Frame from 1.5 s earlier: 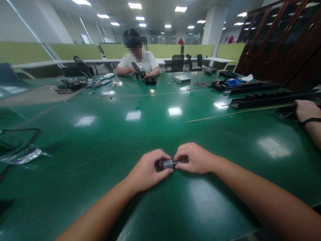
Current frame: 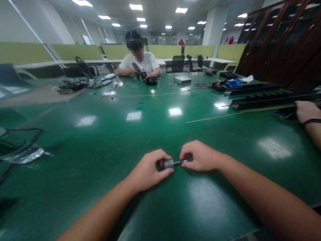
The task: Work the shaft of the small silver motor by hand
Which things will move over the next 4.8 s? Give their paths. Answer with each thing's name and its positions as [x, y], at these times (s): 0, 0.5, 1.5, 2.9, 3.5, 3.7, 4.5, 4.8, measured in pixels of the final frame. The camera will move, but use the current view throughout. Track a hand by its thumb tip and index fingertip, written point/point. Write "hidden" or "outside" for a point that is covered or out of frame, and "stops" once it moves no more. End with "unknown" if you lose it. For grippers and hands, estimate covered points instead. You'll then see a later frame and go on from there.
right hand: [184, 165]/[182, 163] [186, 165]/[184, 163] [194, 160]/[191, 158] [172, 164]/[171, 161] [175, 165]/[172, 162] [175, 165]/[173, 162] [181, 164]/[180, 162] [183, 164]/[182, 163]

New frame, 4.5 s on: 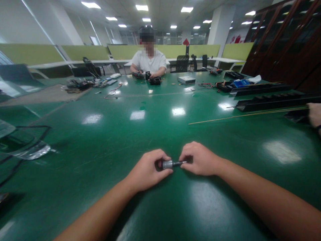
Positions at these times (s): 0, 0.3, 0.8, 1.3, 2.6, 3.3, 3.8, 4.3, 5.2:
right hand: [183, 166]/[182, 165] [185, 166]/[184, 165] [191, 163]/[190, 160] [188, 166]/[187, 163] [178, 170]/[176, 167] [180, 170]/[179, 167] [181, 169]/[181, 167] [184, 168]/[184, 167] [192, 165]/[190, 164]

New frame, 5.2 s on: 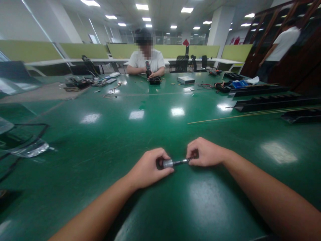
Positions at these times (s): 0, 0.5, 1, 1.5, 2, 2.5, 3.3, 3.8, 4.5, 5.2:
right hand: [191, 163]/[189, 162] [176, 166]/[175, 164] [177, 166]/[176, 163] [180, 167]/[177, 164] [181, 166]/[181, 164] [186, 165]/[186, 164] [190, 164]/[188, 163] [188, 164]/[187, 163] [176, 166]/[175, 163] [178, 167]/[176, 165]

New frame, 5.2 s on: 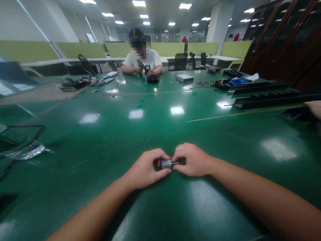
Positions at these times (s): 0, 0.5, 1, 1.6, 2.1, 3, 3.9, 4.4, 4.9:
right hand: [176, 168]/[174, 165] [177, 167]/[175, 165] [177, 167]/[176, 166] [182, 166]/[181, 165] [190, 163]/[188, 162] [174, 166]/[173, 164] [175, 167]/[173, 164] [178, 166]/[177, 164] [184, 164]/[183, 164]

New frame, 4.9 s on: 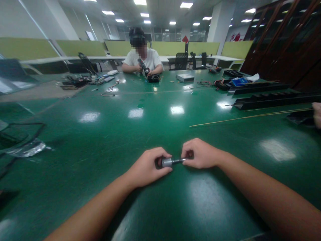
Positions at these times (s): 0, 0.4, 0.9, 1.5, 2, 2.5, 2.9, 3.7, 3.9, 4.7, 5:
right hand: [185, 163]/[184, 162] [188, 162]/[186, 160] [188, 163]/[187, 161] [175, 164]/[173, 162] [176, 165]/[174, 162] [177, 165]/[174, 162] [178, 165]/[176, 163] [181, 165]/[179, 163] [181, 165]/[179, 163] [182, 165]/[182, 163] [183, 164]/[182, 162]

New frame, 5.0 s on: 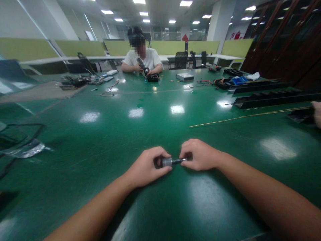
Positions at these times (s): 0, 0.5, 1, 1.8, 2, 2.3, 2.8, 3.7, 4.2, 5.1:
right hand: [183, 164]/[182, 162] [183, 162]/[182, 161] [186, 161]/[185, 160] [190, 159]/[187, 158] [190, 159]/[188, 158] [177, 164]/[177, 162] [174, 165]/[173, 162] [179, 164]/[178, 162] [183, 163]/[182, 161] [188, 160]/[186, 160]

